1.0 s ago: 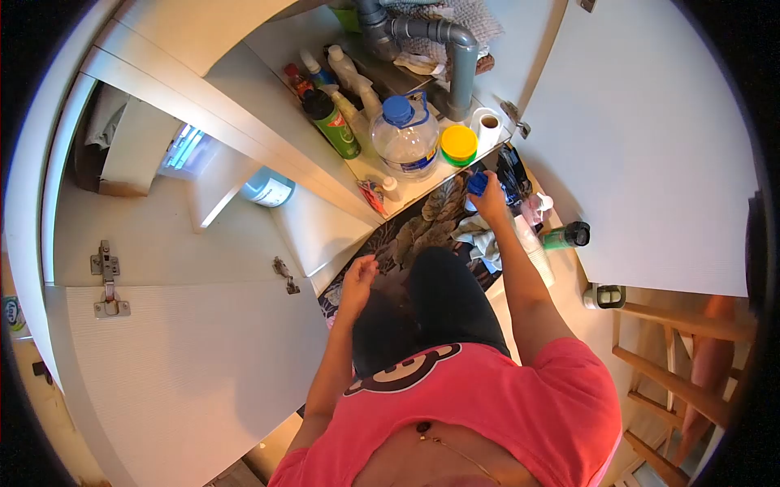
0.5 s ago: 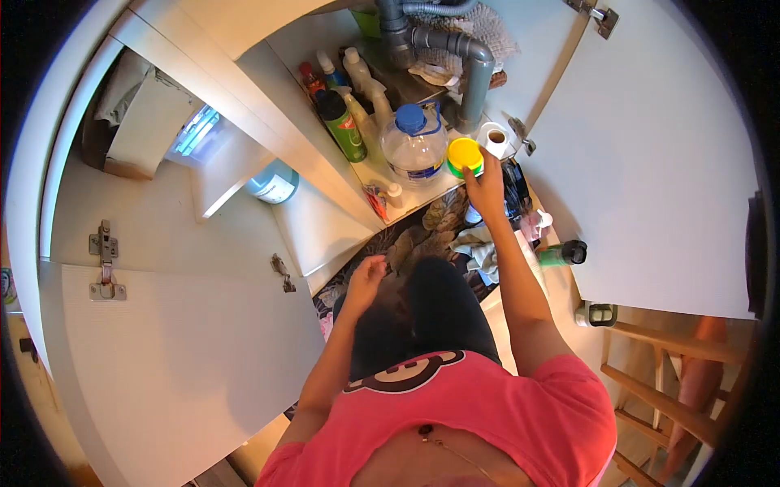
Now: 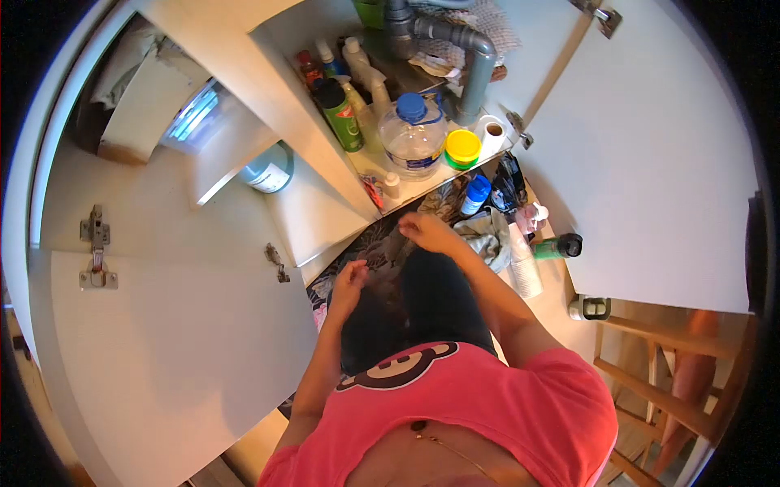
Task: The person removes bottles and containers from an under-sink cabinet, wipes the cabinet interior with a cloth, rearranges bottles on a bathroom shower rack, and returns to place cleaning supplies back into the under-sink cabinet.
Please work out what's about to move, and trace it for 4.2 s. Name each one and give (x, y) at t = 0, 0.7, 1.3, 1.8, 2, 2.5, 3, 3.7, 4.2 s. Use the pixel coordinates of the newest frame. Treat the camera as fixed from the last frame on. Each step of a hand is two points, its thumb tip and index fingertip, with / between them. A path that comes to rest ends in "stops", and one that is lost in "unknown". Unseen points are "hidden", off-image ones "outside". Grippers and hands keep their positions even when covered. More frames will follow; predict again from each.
green tub with yellow lid: (462, 149) (462, 149) (462, 149) (462, 148) (462, 149) (466, 148) (468, 167) (334, 263) (285, 215)
left hand: (365, 270)/(365, 262) (373, 265)/(373, 258) (367, 270)/(368, 263) (360, 271)/(360, 264) (356, 270)/(355, 265) (370, 257)/(370, 249) (382, 245)/(385, 237) (321, 260)/(334, 253) (274, 213)/(286, 216)
right hand: (404, 227)/(403, 221) (431, 233)/(431, 226) (462, 186)/(484, 166) (458, 147)/(477, 136) (459, 141)/(466, 148) (467, 141)/(485, 143) (472, 164)/(482, 143) (309, 188)/(340, 125) (289, 141)/(317, 98)

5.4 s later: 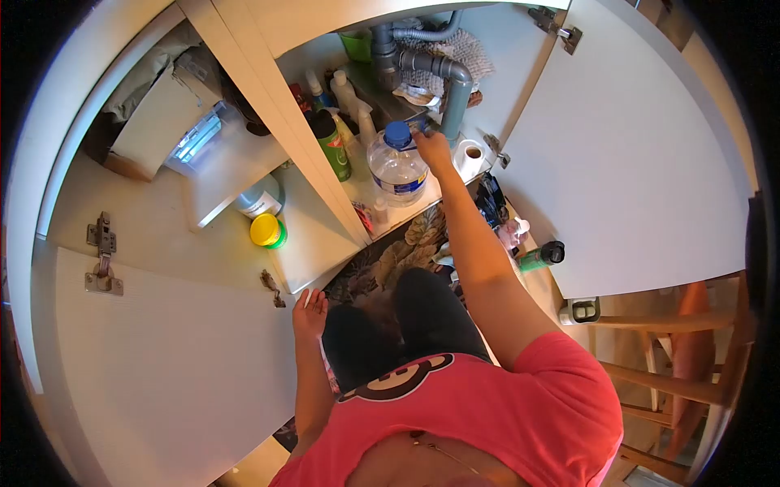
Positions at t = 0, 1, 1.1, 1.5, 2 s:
large clear water jug with blue cap: (397, 164) (439, 165) (442, 164) (442, 158) (442, 158)
green spray can with black cap: (331, 147) (331, 147) (331, 147) (331, 146) (358, 166)
left hand: (303, 293)/(308, 288) (315, 272)/(313, 265) (329, 253)/(314, 242) (354, 190)/(311, 182) (350, 191)/(310, 186)
right hand: (411, 131)/(421, 141) (454, 115)/(452, 122) (456, 118)/(463, 119) (334, 129)/(339, 104) (366, 166)/(374, 137)

